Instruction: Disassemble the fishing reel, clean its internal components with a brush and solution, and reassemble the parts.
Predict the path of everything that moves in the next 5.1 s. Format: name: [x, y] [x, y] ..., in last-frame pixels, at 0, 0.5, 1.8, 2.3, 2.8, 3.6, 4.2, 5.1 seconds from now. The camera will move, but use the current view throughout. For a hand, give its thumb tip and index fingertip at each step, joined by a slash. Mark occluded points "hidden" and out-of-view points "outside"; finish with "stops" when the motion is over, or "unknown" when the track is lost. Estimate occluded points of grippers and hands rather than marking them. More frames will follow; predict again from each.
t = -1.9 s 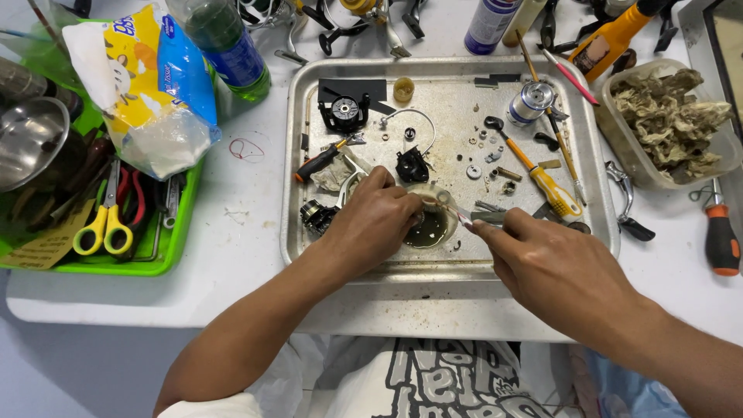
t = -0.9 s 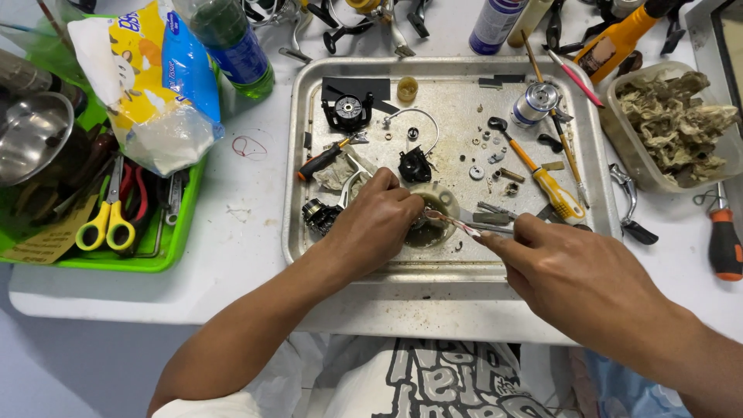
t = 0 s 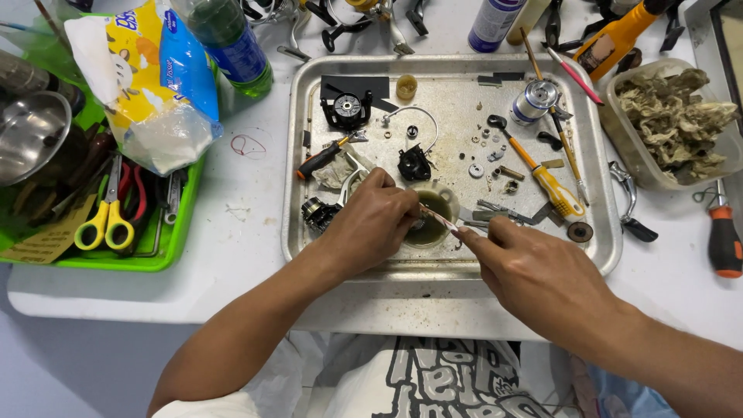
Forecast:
red and white toothbrush: [450, 228] [461, 231] [463, 231] [456, 232] [458, 231] [466, 230] [472, 232] [455, 229]
left hand: [413, 222]/[411, 219] [414, 222]/[411, 223] [418, 222]/[425, 208] [422, 216]/[427, 213] [418, 219]/[413, 232] [423, 226]/[421, 220] [426, 223]/[410, 236] [415, 216]/[408, 233]
right hand: [485, 260]/[463, 231] [505, 269]/[477, 237] [505, 277]/[478, 240] [488, 270]/[474, 247] [494, 269]/[475, 241] [506, 270]/[479, 234] [514, 276]/[485, 240] [496, 266]/[467, 237]

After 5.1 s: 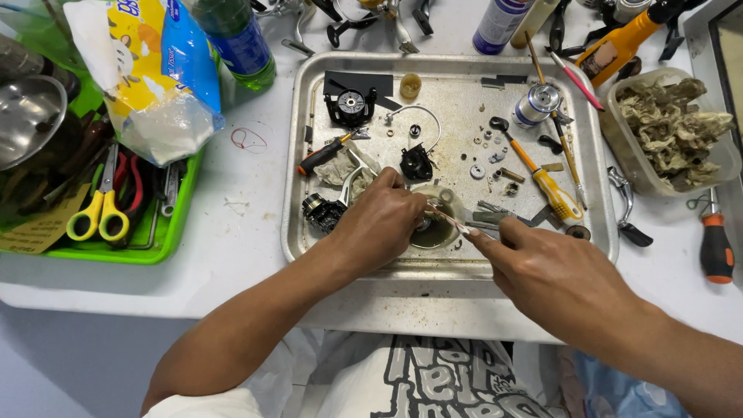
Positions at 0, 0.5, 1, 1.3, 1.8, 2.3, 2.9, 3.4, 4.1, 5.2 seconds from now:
red and white toothbrush: [461, 228] [476, 231] [461, 232] [470, 236] [459, 231] [462, 229] [476, 234] [462, 231] [470, 228] [481, 232]
left hand: [420, 214]/[412, 231] [430, 230]/[424, 226] [427, 222]/[415, 237] [426, 221]/[416, 234] [424, 222]/[413, 236] [429, 225]/[417, 228] [430, 227]/[436, 216] [431, 226]/[417, 235] [428, 224]/[414, 239] [435, 235]/[420, 237]
right hand: [501, 266]/[472, 236] [516, 270]/[489, 239] [496, 270]/[475, 242] [513, 277]/[484, 244] [495, 262]/[470, 232] [503, 262]/[476, 236] [519, 270]/[488, 241] [502, 265]/[473, 236] [517, 264]/[481, 228] [530, 271]/[494, 235]

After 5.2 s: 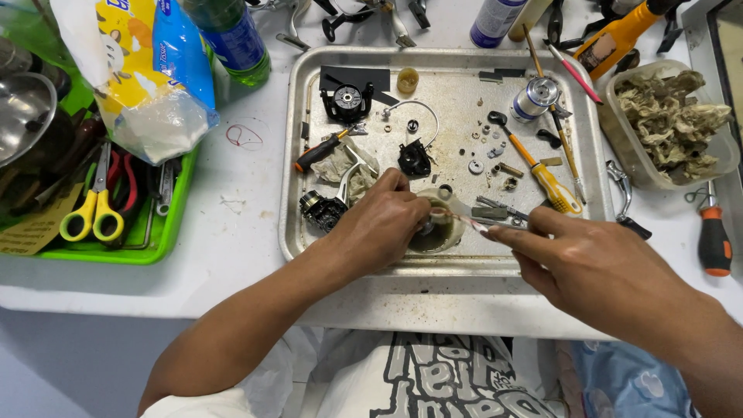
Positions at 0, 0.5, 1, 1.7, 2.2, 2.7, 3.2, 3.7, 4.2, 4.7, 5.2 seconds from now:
red and white toothbrush: [478, 226] [467, 224] [486, 222] [467, 224] [462, 222] [493, 217] [499, 224] [476, 224] [485, 221] [474, 224] [487, 225]
left hand: [432, 230]/[417, 232] [427, 229]/[420, 229] [434, 232]/[425, 222] [432, 221]/[420, 233] [423, 219]/[422, 227] [432, 222]/[420, 227] [426, 228]/[431, 207] [433, 219]/[431, 219] [432, 231]/[432, 222] [433, 217]/[430, 223] [430, 221]/[432, 216]
right hand: [528, 264]/[492, 229] [514, 254]/[480, 227] [535, 248]/[500, 223] [509, 250]/[477, 227] [510, 247]/[474, 222] [535, 250]/[509, 222] [534, 255]/[511, 227] [503, 263]/[482, 230] [509, 251]/[489, 219] [493, 257]/[480, 231] [513, 264]/[494, 225]

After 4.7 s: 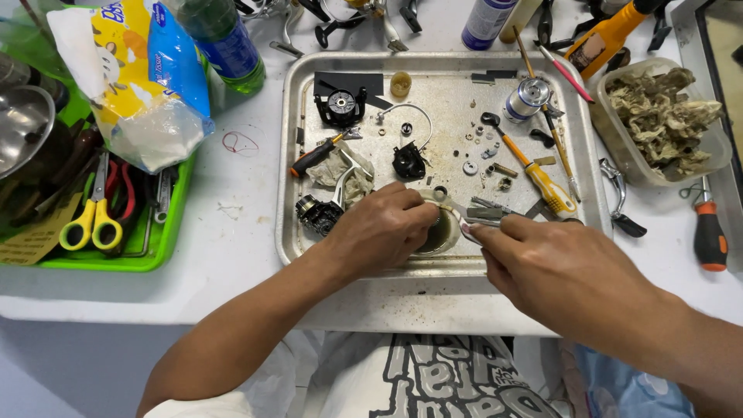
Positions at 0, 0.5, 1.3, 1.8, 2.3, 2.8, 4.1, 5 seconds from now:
red and white toothbrush: [464, 224] [477, 224] [466, 231] [508, 224] [507, 234] [500, 235] [505, 240] [505, 240]
left hand: [426, 218]/[424, 224] [424, 222]/[426, 217] [438, 226]/[430, 229] [424, 212]/[435, 171] [422, 210]/[438, 191] [425, 210]/[435, 186] [426, 212]/[433, 191] [420, 218]/[432, 178]
right hand: [485, 257]/[472, 231] [505, 263]/[485, 225] [488, 258]/[470, 233] [550, 251]/[525, 218] [542, 258]/[522, 229] [537, 237]/[512, 233] [635, 131]/[646, 88] [684, 103]/[700, 115]

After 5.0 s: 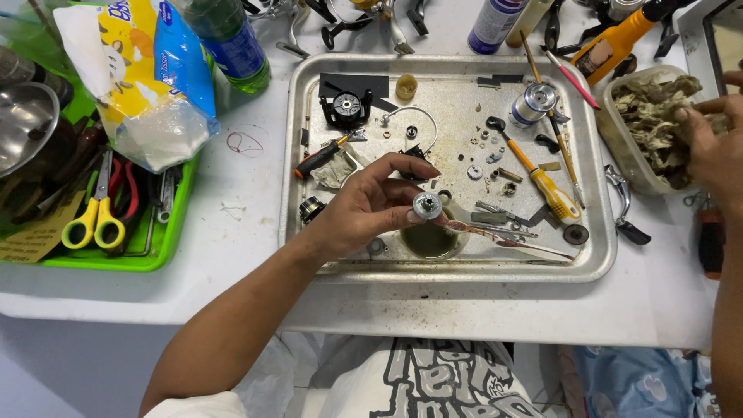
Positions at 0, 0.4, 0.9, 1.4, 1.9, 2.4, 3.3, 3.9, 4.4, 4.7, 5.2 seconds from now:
metal drive gear with shaft: [426, 206] [430, 196] [431, 192] [430, 195] [475, 117] [460, 126] stops
small grey metal slider block: [493, 157] [493, 157] [493, 157] [493, 157] [493, 157] [493, 157] [494, 160] [504, 174] [459, 214] [503, 154] [497, 153]
left hand: [421, 218]/[434, 178] [427, 215]/[426, 182] [418, 204]/[415, 181] [425, 211]/[420, 182] [416, 192]/[409, 161] [411, 188]/[406, 157] [416, 194]/[414, 179] [436, 217]/[436, 189] [456, 225]/[460, 192] [451, 219]/[441, 170] [435, 205]/[427, 167]
right hand: [684, 106]/[700, 118] [716, 98]/[728, 97] [552, 155]/[561, 132] [440, 204]/[440, 189] [480, 124]/[487, 116] [483, 123]/[484, 117] [499, 173]/[493, 152] [509, 182]/[501, 173] [469, 213]/[458, 208] [507, 159]/[501, 152] [497, 165]/[499, 144]

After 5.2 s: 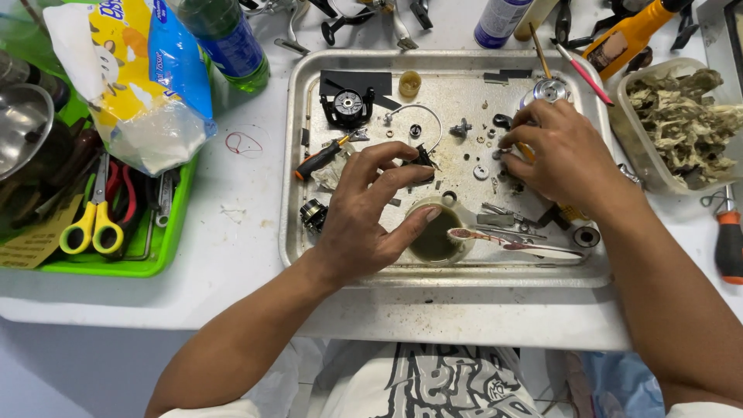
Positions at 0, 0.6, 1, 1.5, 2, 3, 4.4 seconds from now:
red and white toothbrush: [511, 245] [511, 245] [511, 245] [511, 245] [500, 236] [501, 237] [495, 220]
small round silver gear: [481, 172] [483, 166] [456, 203] [437, 219] [426, 224] hidden [432, 220]
left hand: [434, 210]/[426, 172] [433, 211]/[429, 180] [450, 225]/[442, 189] [440, 231]/[436, 202] [428, 236]/[422, 214] [419, 235]/[413, 219] [429, 236]/[429, 212]
right hand: [500, 165]/[502, 143] [483, 171]/[492, 163] [466, 198]/[457, 206] [496, 231]/[496, 219] [502, 235]/[507, 230] [458, 198]/[491, 195] [507, 229]/[513, 219]

